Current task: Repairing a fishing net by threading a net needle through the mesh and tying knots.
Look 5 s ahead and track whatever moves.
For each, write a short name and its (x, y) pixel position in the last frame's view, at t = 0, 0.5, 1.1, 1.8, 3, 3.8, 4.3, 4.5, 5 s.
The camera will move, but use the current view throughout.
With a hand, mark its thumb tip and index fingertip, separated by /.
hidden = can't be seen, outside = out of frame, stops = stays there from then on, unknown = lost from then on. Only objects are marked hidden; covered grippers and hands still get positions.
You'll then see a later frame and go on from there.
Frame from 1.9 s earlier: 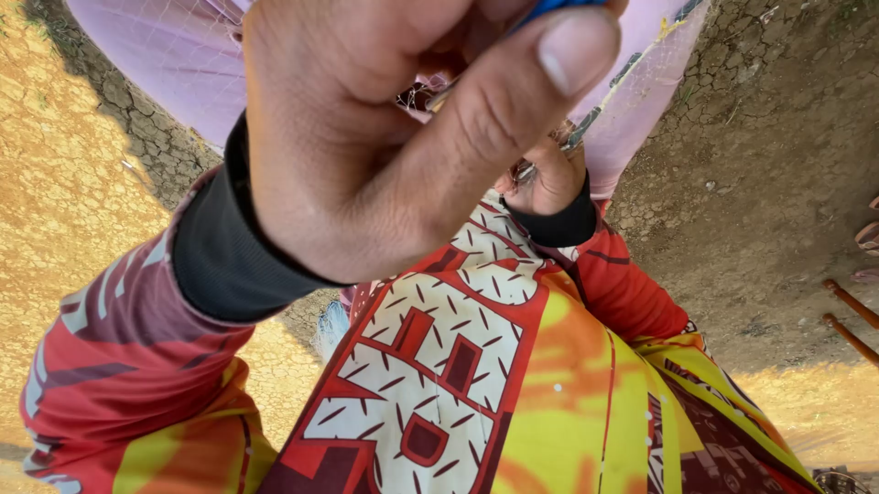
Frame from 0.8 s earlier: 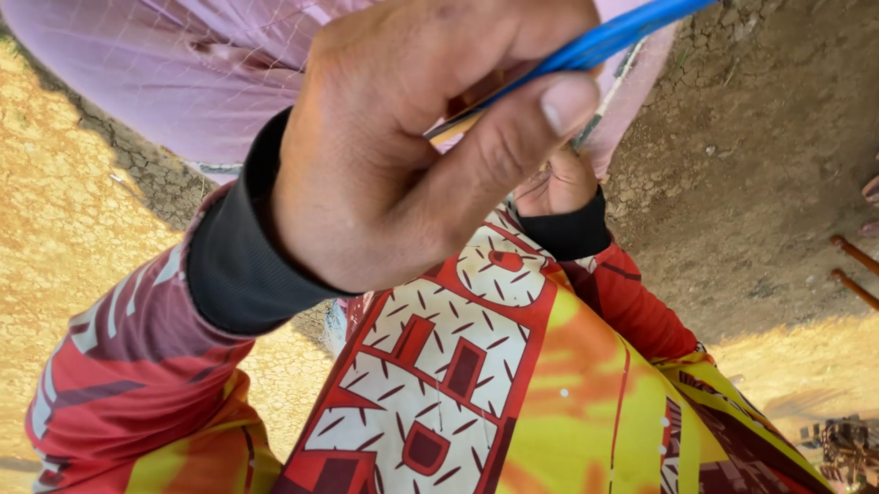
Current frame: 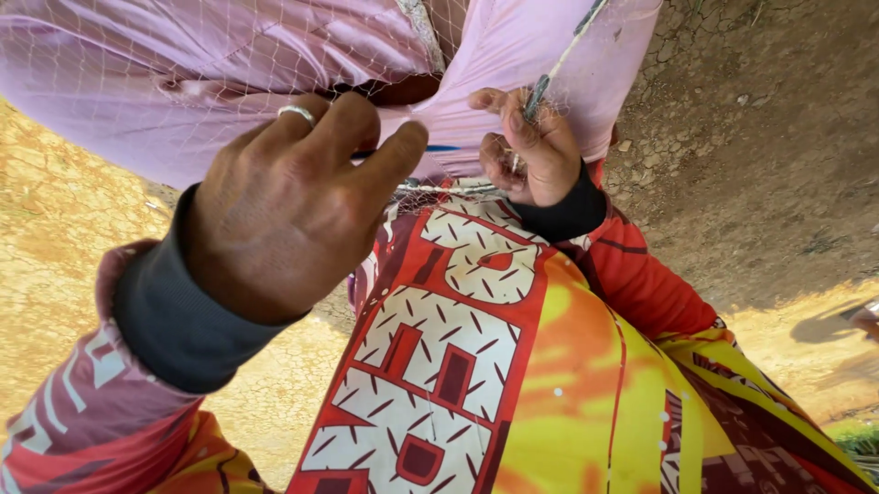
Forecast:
blue net needle: (368, 152) (361, 111) (458, 186) hidden (506, 113) (384, 171) (413, 102) (415, 98) (424, 89)
fishing net with weighted rope: (371, 55) (411, 56) (416, 72) (350, 44) (360, 70) (386, 89) (414, 50) (417, 49) (409, 29)
left hand: (359, 164)/(405, 123) (420, 106)/(423, 87) (421, 184)/(446, 159) (556, 94)/(552, 76) (505, 125)/(512, 77) (429, 195)/(403, 153) (392, 92)/(411, 76) (389, 82)/(408, 74) (397, 72)/(403, 76)
right hand: (516, 121)/(508, 129) (516, 107)/(509, 115) (496, 150)/(486, 119) (539, 96)/(517, 91) (506, 99)/(499, 93) (507, 95)/(495, 100) (509, 100)/(499, 110) (508, 97)/(498, 106) (499, 96)/(491, 108)

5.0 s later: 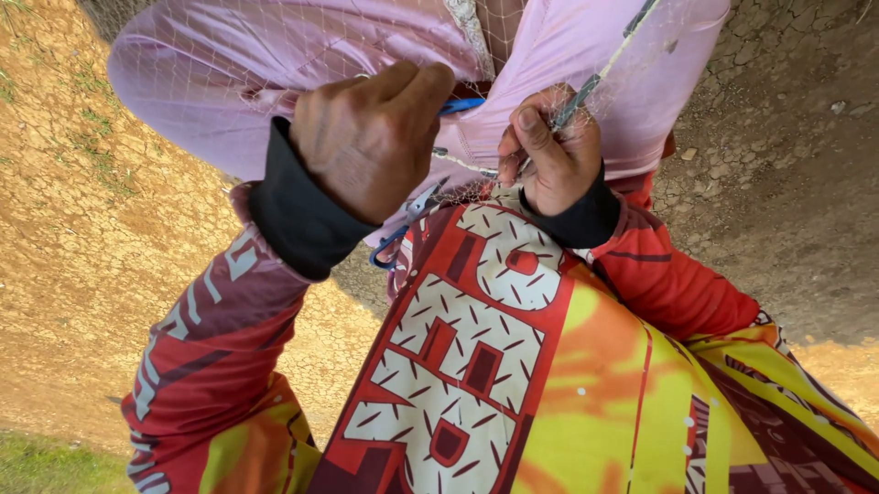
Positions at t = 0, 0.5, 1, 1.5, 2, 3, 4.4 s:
blue net needle: (450, 107) (435, 82) (417, 148) (450, 113) (448, 105) (453, 110) hidden
fishing net with weighted rope: (446, 48) (460, 51) (405, 72) (392, 73) (390, 79) (410, 69) (387, 89)
left hand: (426, 91)/(431, 95) (409, 75)/(423, 61) (441, 158)/(447, 140) (478, 130)/(485, 139) (471, 132)/(486, 139) (475, 142)/(480, 145) (561, 309)/(558, 275)
right hand: (529, 114)/(523, 124) (525, 117)/(520, 127) (526, 119)/(519, 126) (508, 146)/(506, 144) (510, 155)/(507, 150) (502, 157)/(503, 151) (567, 128)/(546, 133)

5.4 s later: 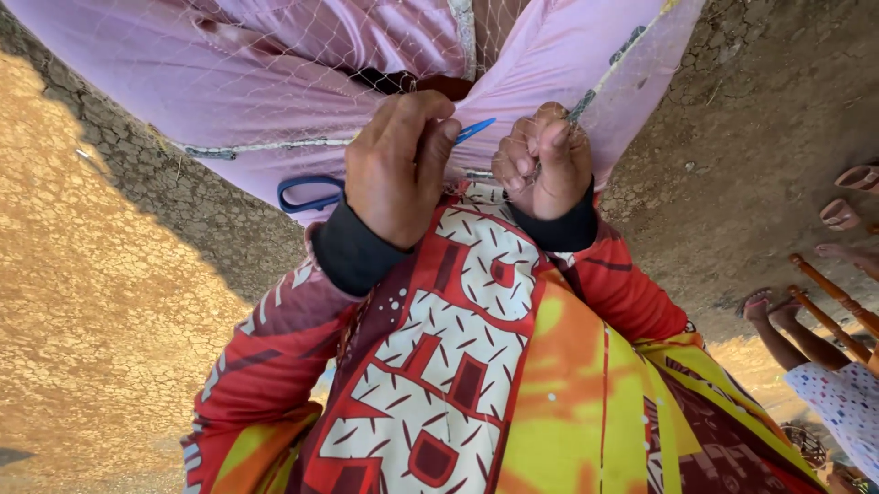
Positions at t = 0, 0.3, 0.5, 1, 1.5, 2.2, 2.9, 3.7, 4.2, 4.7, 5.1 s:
blue net needle: (461, 134) (478, 130) (488, 143) (542, 138) (561, 326) (421, 132) (453, 136) (558, 371) (577, 269) (468, 154) (502, 161)
fishing net with weighted rope: (398, 69) (400, 66) (408, 73) (413, 74) (416, 83) (429, 76) (426, 76) (429, 85) (396, 83) (421, 77) (420, 73)
left hand: (452, 126)/(446, 108) (469, 123)/(466, 101) (481, 133)/(476, 114) (534, 153)/(535, 108) (574, 350)/(587, 345) (392, 159)/(417, 118) (465, 139)/(466, 126) (559, 363)/(578, 362) (563, 279)/(592, 276) (448, 165)/(459, 126) (493, 173)/(498, 138)
right hand: (564, 130)/(545, 146) (569, 127)/(546, 148) (577, 119)/(544, 150) (564, 116)/(533, 142) (524, 153)/(497, 114) (543, 148)/(532, 143) (523, 147)/(520, 146) (510, 164)/(511, 149) (502, 171)/(515, 135) (550, 148)/(540, 154) (547, 141)/(541, 152)

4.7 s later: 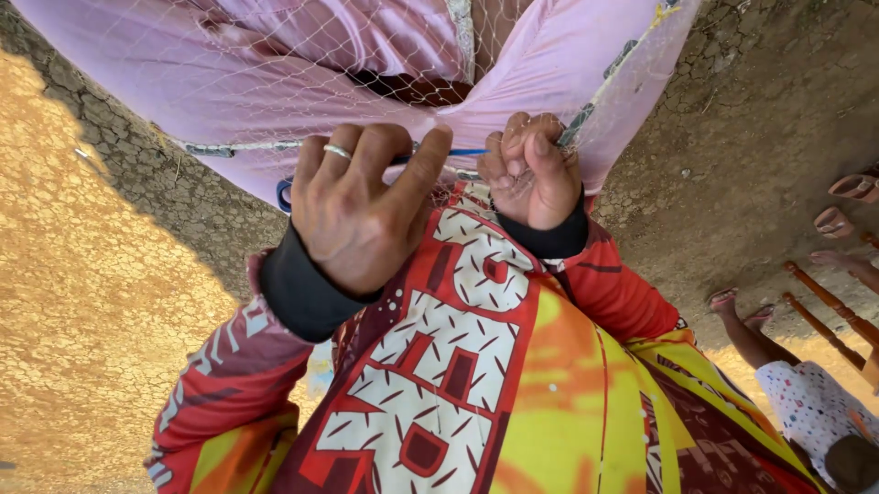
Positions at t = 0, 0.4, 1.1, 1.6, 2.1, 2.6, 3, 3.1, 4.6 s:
blue net needle: (450, 152) (484, 160) (487, 338) (505, 232) (518, 241) (517, 237) (519, 249) (520, 252) (462, 149)
fishing net with weighted rope: (405, 75) (404, 71) (427, 69) (424, 82) (422, 91) (420, 85) (424, 84) (423, 80) (428, 73)
left hand: (431, 164)/(440, 125) (475, 171)/(479, 136) (505, 308)/(509, 302) (503, 212)/(515, 206) (519, 222)/(522, 213) (510, 219)/(515, 213) (518, 228)/(520, 222) (520, 232)/(521, 225) (493, 157)/(506, 136)
right hand: (534, 147)/(525, 153) (532, 140)/(526, 152) (569, 175)/(563, 149) (535, 193)/(535, 181) (527, 194)/(520, 180) (521, 190)/(512, 176) (527, 192)/(517, 179) (531, 192)/(521, 179) (547, 166)/(549, 182)

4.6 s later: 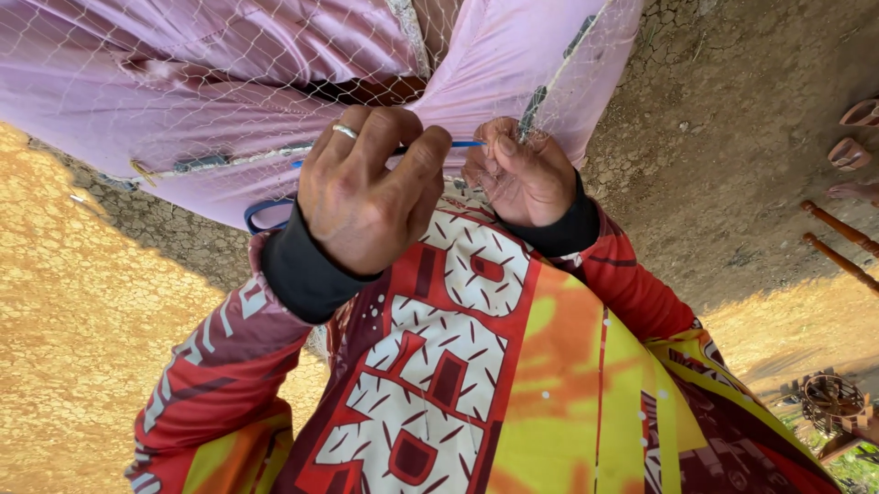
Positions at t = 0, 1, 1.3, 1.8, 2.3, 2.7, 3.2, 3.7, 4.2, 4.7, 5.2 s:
blue net needle: (401, 150) (483, 144) (384, 346) (455, 263) (403, 226) (388, 222) (482, 237) (472, 153) (447, 196) (472, 200) (457, 246)
fishing net with weighted rope: (364, 75) (376, 71) (375, 79) (374, 86) (375, 81) (397, 85) (391, 70) (379, 72) (376, 59) (381, 49) (349, 4)
left hand: (437, 152)/(442, 129) (524, 160)/(523, 141) (422, 315)/(416, 306) (447, 256)/(462, 240) (426, 237)/(436, 193) (412, 195)/(417, 169) (496, 226)/(510, 195) (488, 160)/(494, 149) (465, 178)/(478, 164) (466, 188)/(483, 175) (467, 255)/(491, 241)
right hand: (507, 149)/(512, 165) (473, 170)/(466, 144) (470, 144)/(465, 159) (471, 162)/(468, 168) (506, 166)/(489, 156) (537, 165)/(527, 153) (553, 179)/(537, 165) (542, 168)/(533, 164) (546, 145)/(542, 136) (566, 155)/(573, 165) (435, 132)/(422, 106)

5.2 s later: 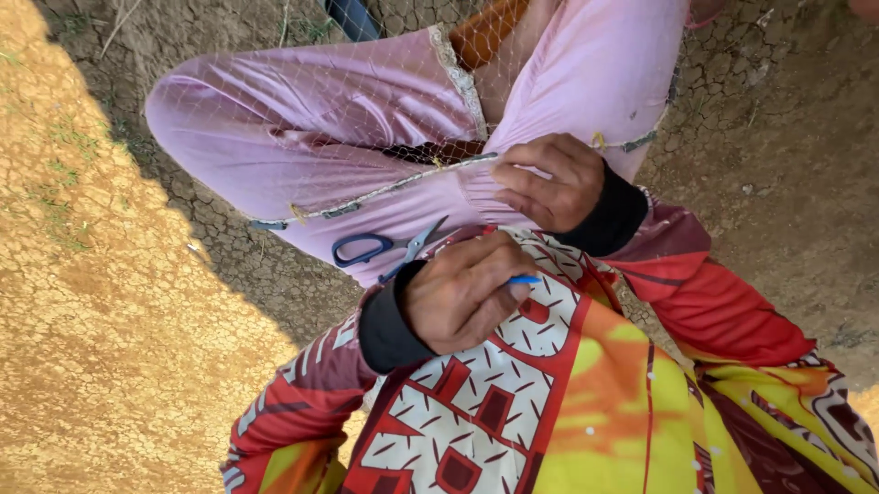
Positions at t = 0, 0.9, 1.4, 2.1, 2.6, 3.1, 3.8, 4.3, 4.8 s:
blue net needle: (516, 280) (103, 30) (406, 80) (476, 215) (499, 201) (518, 190) (531, 179) (526, 181) (543, 184)
fishing net with weighted rope: (439, 103) (425, 40) outside outside outside outside outside outside outside
left hand: (524, 287)/(545, 277) (113, 59)/(114, 22) (515, 114)/(504, 132) (470, 235)/(472, 202) (601, 398)/(627, 391) (506, 198)/(504, 179) (517, 181)/(508, 158) (509, 186)/(501, 160) (558, 208)/(544, 139)
right hand: (499, 192)/(490, 172) (525, 192)/(519, 176) (545, 203)/(533, 195) (555, 197)/(546, 187) (542, 187)/(559, 165) (586, 142)/(570, 178) (575, 136)/(560, 176) (578, 132)/(559, 169) (556, 140)/(546, 177)

